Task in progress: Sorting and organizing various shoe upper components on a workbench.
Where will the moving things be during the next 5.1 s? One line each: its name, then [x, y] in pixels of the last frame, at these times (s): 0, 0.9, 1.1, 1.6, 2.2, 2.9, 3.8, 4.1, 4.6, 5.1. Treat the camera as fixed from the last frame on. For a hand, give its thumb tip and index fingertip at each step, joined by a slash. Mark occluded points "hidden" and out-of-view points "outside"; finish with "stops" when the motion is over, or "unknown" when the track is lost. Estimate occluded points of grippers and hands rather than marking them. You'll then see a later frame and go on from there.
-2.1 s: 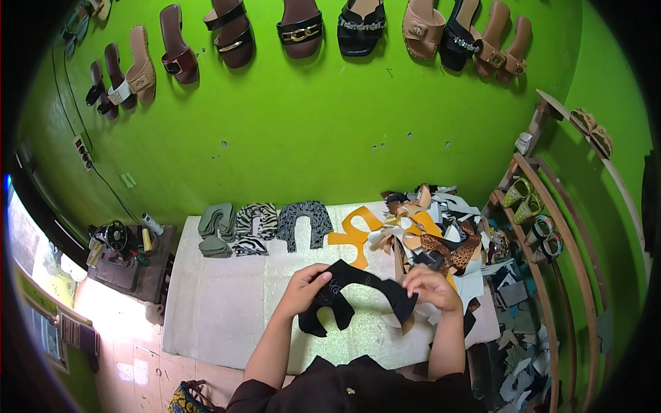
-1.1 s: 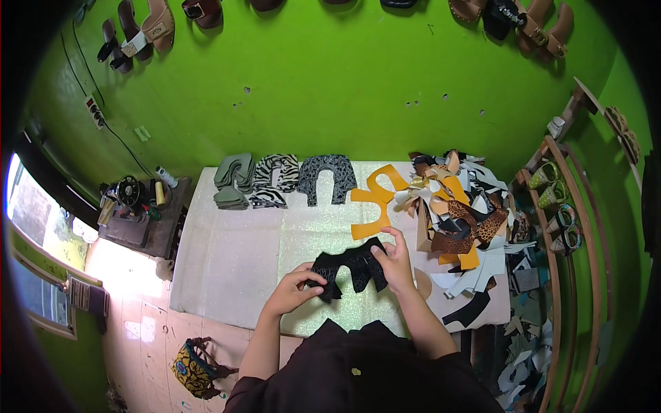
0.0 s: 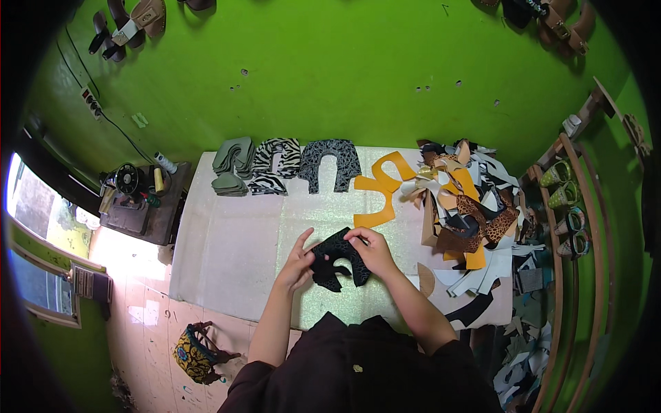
left hand: [319, 254]/[315, 233] [311, 261]/[315, 262] [315, 263]/[314, 260] [325, 280]/[322, 264] [335, 269]/[309, 250] [343, 268]/[323, 251] [380, 238]/[383, 229] [398, 237]/[406, 231] [439, 219]/[447, 200] [456, 237]/[458, 210]
right hand: [351, 238]/[346, 239] [353, 248]/[348, 247] [351, 249]/[345, 248] [358, 253]/[353, 250] [351, 265]/[370, 240] [352, 264]/[373, 239] [494, 175]/[492, 167] [463, 151]/[471, 141] [453, 181]/[451, 179] [461, 161]/[477, 151]

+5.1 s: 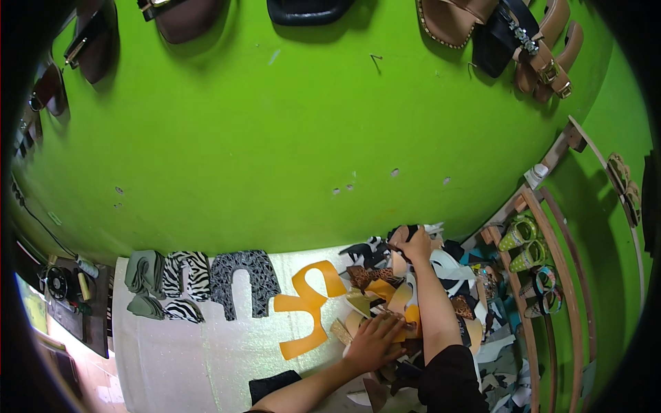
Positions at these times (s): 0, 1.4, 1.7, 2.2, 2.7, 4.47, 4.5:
black U-shaped upper piece: [410, 232] [437, 340] [443, 341] [443, 350] [447, 337] [452, 371] [444, 375]
tan half-round piece: [399, 236] [421, 344] [429, 351] [416, 346] [398, 343] hidden hidden
left hand: [403, 349]/[402, 319] [410, 335]/[412, 329] [426, 347]/[424, 340] [407, 332]/[407, 327] [391, 330]/[388, 327] [421, 365]/[423, 336] [417, 372]/[418, 336]
right hand: [402, 239]/[420, 223] [443, 346]/[448, 336] [434, 353]/[453, 328] [432, 359]/[447, 344] [463, 337]/[462, 333] [480, 360]/[475, 366] [469, 364]/[465, 371]

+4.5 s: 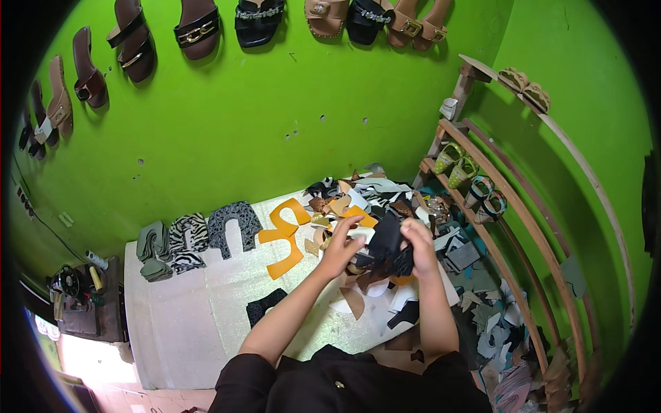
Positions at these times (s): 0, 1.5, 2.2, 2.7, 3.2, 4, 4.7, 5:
black U-shaped upper piece: [386, 237] [286, 330] [241, 349] [265, 344] [287, 323] [259, 325] [268, 303] [264, 304]
black U-shaped upper piece: hidden [314, 335] [306, 325] [345, 314] stops
left hand: [366, 240]/[361, 217] [277, 320]/[283, 312] [240, 336]/[238, 326] [280, 339]/[279, 321] [289, 337]/[279, 313] [253, 334]/[254, 330] [255, 309]/[254, 314] [260, 314]/[249, 312]
right hand: [404, 226]/[403, 231] [307, 324]/[293, 315] [321, 325]/[322, 314] [294, 350]/[276, 313] [304, 293]/[282, 281] [276, 333]/[274, 325] [286, 297]/[289, 289] [284, 302]/[285, 288]

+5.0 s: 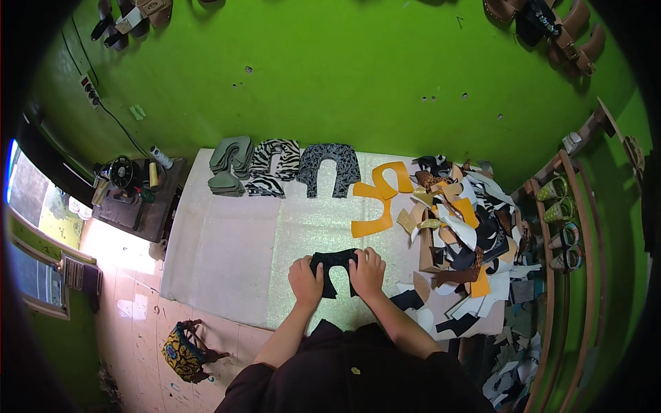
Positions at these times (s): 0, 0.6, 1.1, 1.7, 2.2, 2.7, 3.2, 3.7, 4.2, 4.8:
black U-shaped upper piece: [407, 300] [407, 300] [396, 309] [415, 289] [399, 291] [373, 323] [343, 272] [343, 262] [366, 266] [366, 266]
left hand: [321, 267]/[310, 261] [334, 278]/[312, 260] [364, 283]/[356, 265] [377, 290]/[375, 268] [370, 298]/[366, 296] [358, 319]/[367, 312] [325, 276]/[324, 260] [320, 269]/[310, 254] [335, 277]/[329, 257] [341, 263]/[338, 248]
right hand: [351, 263]/[358, 250] [344, 280]/[352, 259] [404, 309]/[398, 293] [408, 290]/[410, 283] [389, 291]/[395, 277] [362, 319]/[358, 300] [357, 269]/[359, 267] [352, 256]/[361, 242] [347, 275]/[354, 256] [474, 272]/[497, 255]

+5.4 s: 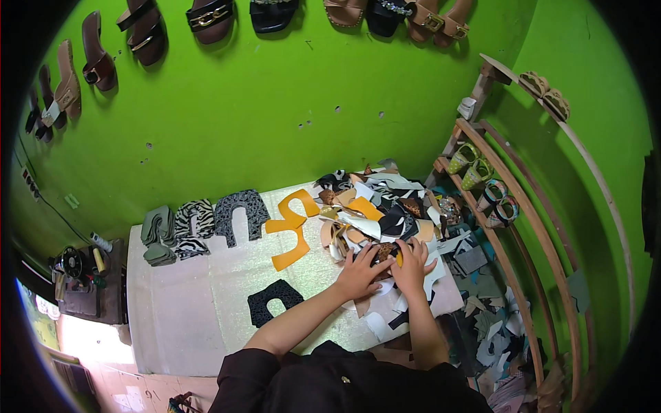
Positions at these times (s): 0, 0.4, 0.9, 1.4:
brown leopard-print upper piece: [384, 253] [381, 266] [375, 252] hidden
black leather piece: hidden hidden [414, 243] [425, 252]
left hand: [380, 283]/[391, 260] [365, 261]/[367, 256] [375, 268]/[384, 259] [378, 261]/[379, 255]
right hand: [393, 262]/[400, 242] [410, 266]/[413, 255] [398, 255]/[401, 252] [441, 247]/[444, 245]

